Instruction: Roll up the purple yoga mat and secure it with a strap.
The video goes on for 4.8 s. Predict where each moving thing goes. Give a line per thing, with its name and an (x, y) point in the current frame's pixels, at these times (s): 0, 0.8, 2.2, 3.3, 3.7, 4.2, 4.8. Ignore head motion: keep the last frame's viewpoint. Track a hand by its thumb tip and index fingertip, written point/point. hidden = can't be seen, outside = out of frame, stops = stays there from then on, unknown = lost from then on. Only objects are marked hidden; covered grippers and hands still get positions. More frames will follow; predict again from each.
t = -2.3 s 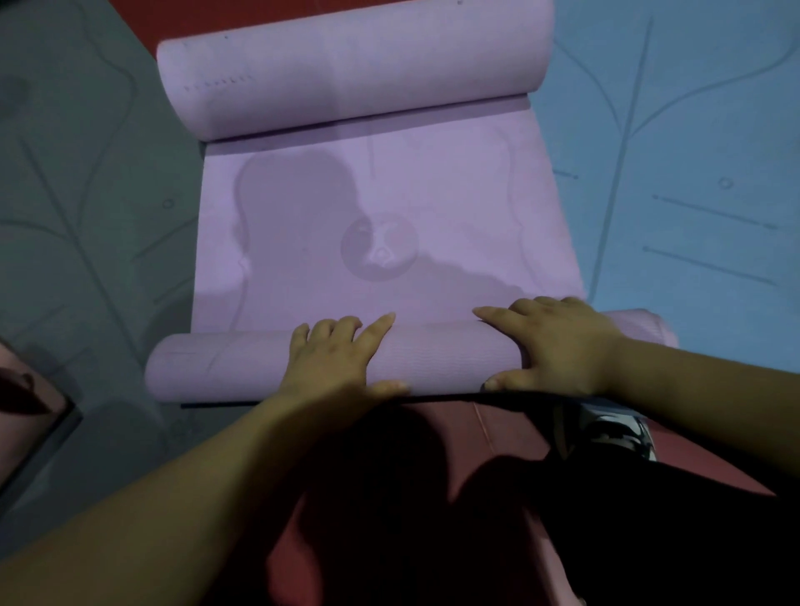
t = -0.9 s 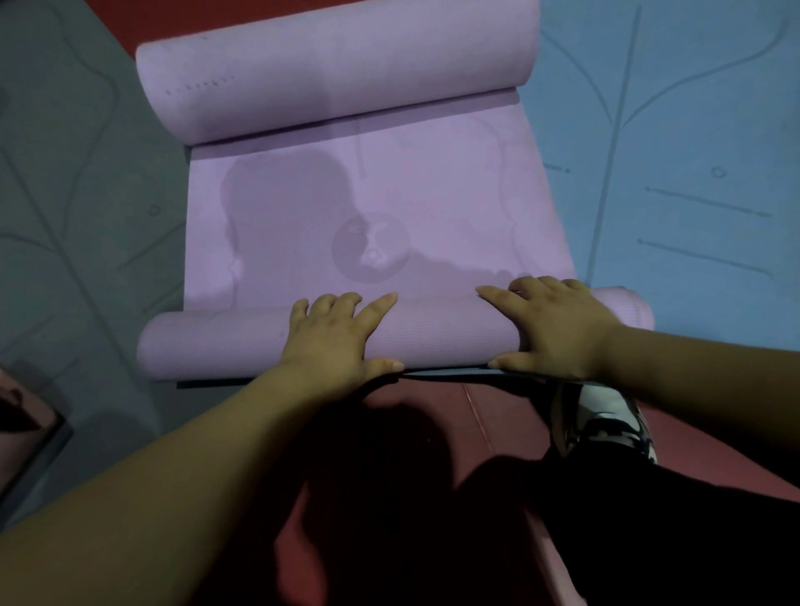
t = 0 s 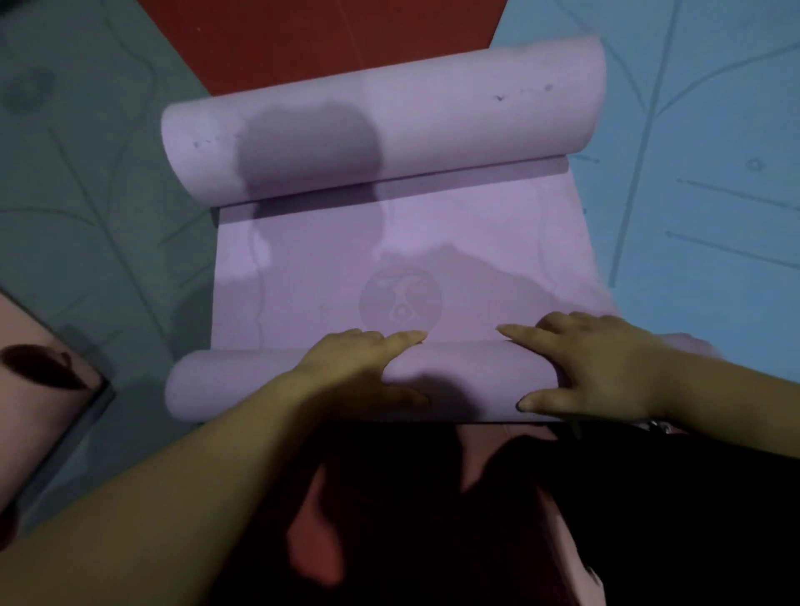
purple yoga mat: (400, 256) (398, 248) (402, 228) (407, 264) (406, 261) (408, 251) (410, 245)
left hand: (421, 400)/(419, 330) (424, 388)/(415, 323) (425, 357)/(407, 292) (424, 391)/(426, 322) (427, 397)/(414, 326) (427, 365)/(414, 296) (427, 352)/(419, 285)
right hand: (523, 405)/(500, 322) (515, 407)/(495, 323) (512, 374)/(500, 294) (515, 412)/(493, 322) (516, 397)/(495, 314) (511, 374)/(489, 299) (508, 366)/(494, 288)

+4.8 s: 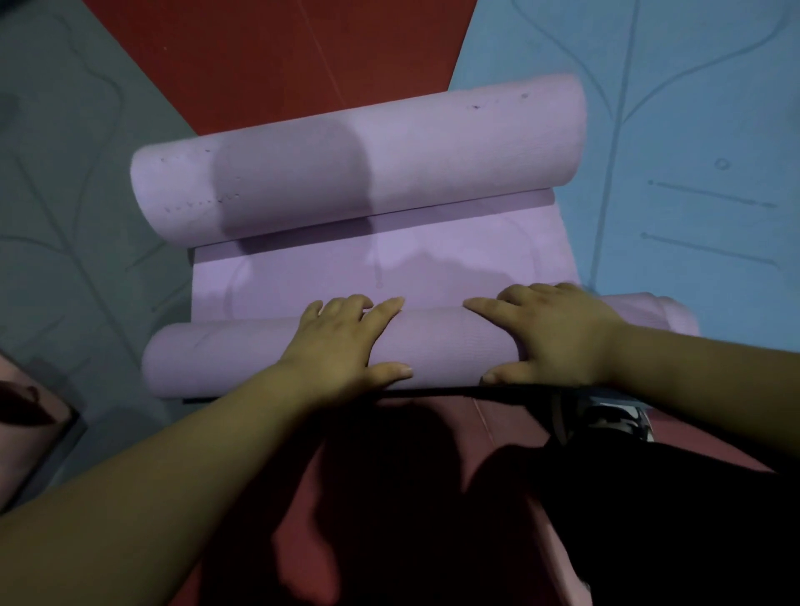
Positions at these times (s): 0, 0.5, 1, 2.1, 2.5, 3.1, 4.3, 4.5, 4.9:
purple yoga mat: (382, 259) (382, 256) (382, 253) (388, 311) (388, 298) (392, 294) (399, 324) (404, 317) (410, 311)
left hand: (404, 367)/(395, 298) (405, 365)/(398, 295) (409, 365)/(397, 285) (418, 421)/(411, 332) (422, 388)/(411, 312) (422, 388)/(393, 317) (416, 435)/(406, 338) (418, 428)/(398, 318) (419, 411)/(397, 301)
right hand: (487, 376)/(470, 297) (490, 380)/(477, 299) (488, 359)/(473, 282) (513, 415)/(475, 332) (505, 407)/(476, 324) (496, 396)/(478, 309) (510, 426)/(476, 330) (509, 423)/(475, 330) (499, 423)/(476, 332)

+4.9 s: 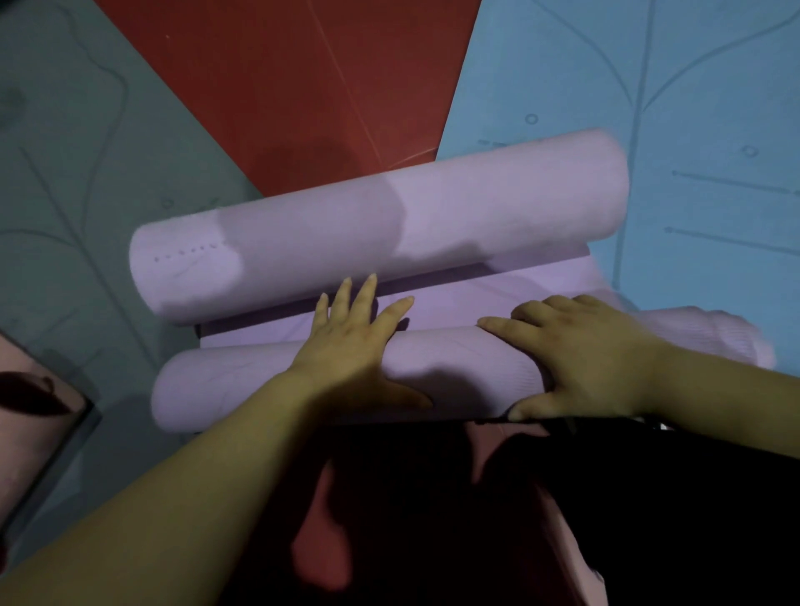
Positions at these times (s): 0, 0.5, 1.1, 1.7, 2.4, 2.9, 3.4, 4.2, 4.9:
purple yoga mat: (419, 300) (418, 289) (417, 275) (419, 268) (417, 258) (413, 252) (424, 278) (419, 314) (431, 301)
left hand: (428, 401)/(405, 290) (428, 373)/(399, 281) (423, 337)/(395, 265) (420, 322)/(394, 259) (417, 299)/(390, 247) (409, 331)/(387, 258) (401, 356)/(388, 270) (423, 371)/(389, 288) (416, 326)/(387, 265)
right hand: (510, 413)/(486, 322) (501, 399)/(481, 308) (501, 379)/(481, 296) (498, 366)/(486, 286) (494, 348)/(491, 280) (502, 344)/(482, 258) (517, 363)/(483, 259) (516, 404)/(495, 279) (497, 357)/(492, 285)

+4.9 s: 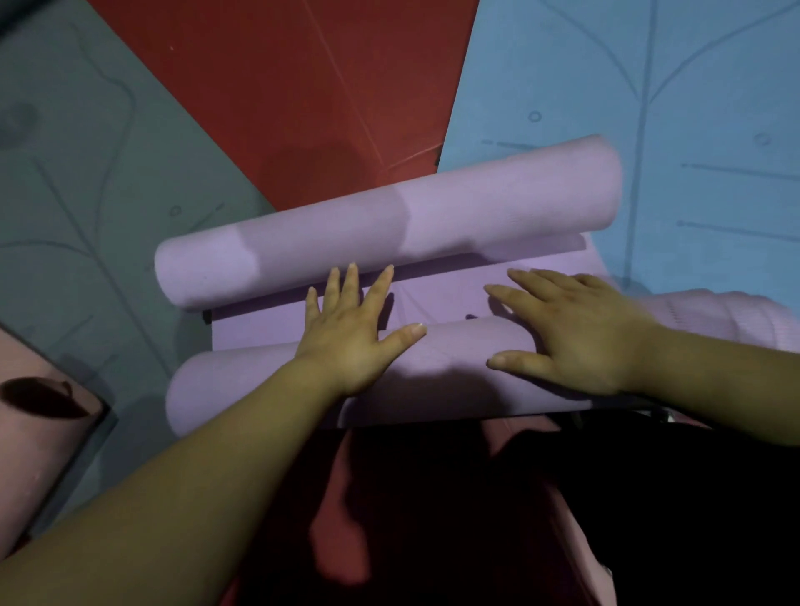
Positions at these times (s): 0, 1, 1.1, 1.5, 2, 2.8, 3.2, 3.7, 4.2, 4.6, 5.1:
purple yoga mat: (431, 300) (426, 278) (426, 281) (428, 269) (426, 267) (422, 267) (434, 296) (440, 319) (446, 316) (444, 298) (453, 295)
left hand: (417, 325)/(388, 265) (415, 307)/(379, 250) (414, 304)/(378, 247) (410, 286)/(377, 237) (410, 298)/(378, 244) (413, 355)/(400, 259) (406, 373)/(403, 276) (431, 394)/(417, 301) (434, 377)/(406, 281) (426, 314)/(386, 254) (423, 301)/(382, 247)
right hand: (496, 354)/(492, 283) (494, 271)/(502, 220) (492, 317)/(497, 257) (488, 339)/(477, 251) (499, 347)/(491, 270) (505, 341)/(478, 249) (521, 363)/(478, 267) (534, 381)/(495, 258) (520, 365)/(510, 293) (511, 289)/(509, 225) (501, 324)/(509, 269)

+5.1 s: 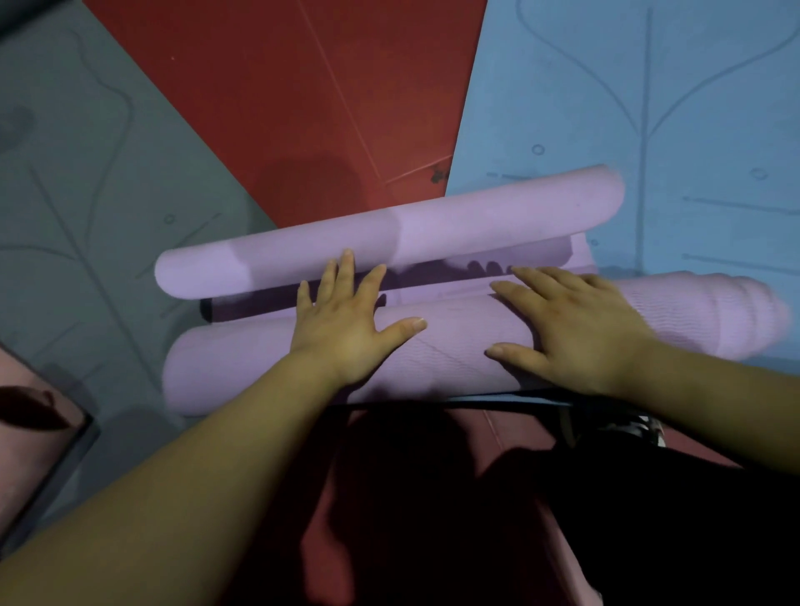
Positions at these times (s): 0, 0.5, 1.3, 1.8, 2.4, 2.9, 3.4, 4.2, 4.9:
purple yoga mat: (448, 312) (445, 300) (440, 288) (451, 350) (457, 333) (460, 315) (466, 303) (466, 285) (472, 265)
left hand: (418, 317)/(378, 263) (418, 295)/(386, 250) (425, 337)/(398, 258) (421, 389)/(407, 317) (429, 304)/(402, 251) (435, 321)/(408, 269) (444, 298)/(419, 248) (456, 334)/(435, 250) (446, 306)/(440, 216)
right hand: (495, 343)/(503, 288) (493, 352)/(499, 287) (499, 343)/(473, 255) (506, 421)/(481, 319) (502, 379)/(492, 292) (502, 332)/(493, 258) (508, 343)/(499, 253) (520, 330)/(518, 248) (522, 307)/(509, 215)

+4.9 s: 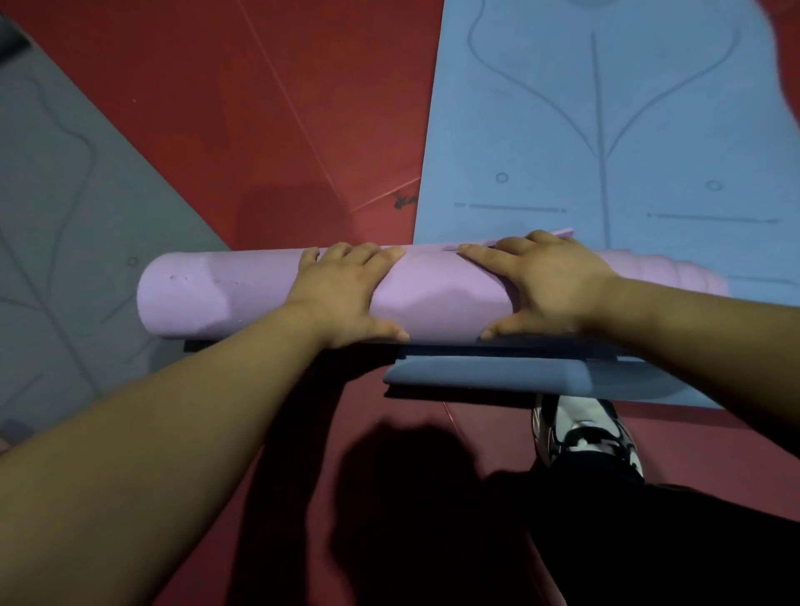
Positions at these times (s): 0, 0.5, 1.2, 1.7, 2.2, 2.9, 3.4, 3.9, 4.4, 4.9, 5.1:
purple yoga mat: (431, 294) (438, 397) (439, 383) (437, 395) (438, 401) (390, 422) (357, 427) outside hidden hidden hidden
left hand: (409, 336)/(399, 246) (409, 438)/(404, 343) (412, 395)/(397, 325) (416, 426)/(397, 333) (415, 433)/(394, 335) (325, 425)/(202, 423) (302, 438)/(179, 417) unknown
right hand: (481, 333)/(464, 242) (500, 427)/(460, 319) (455, 309)/(471, 306) (454, 313)/(488, 323) (475, 390)/(463, 328) (344, 378)/(367, 335) (281, 389)/(291, 330) outside unknown

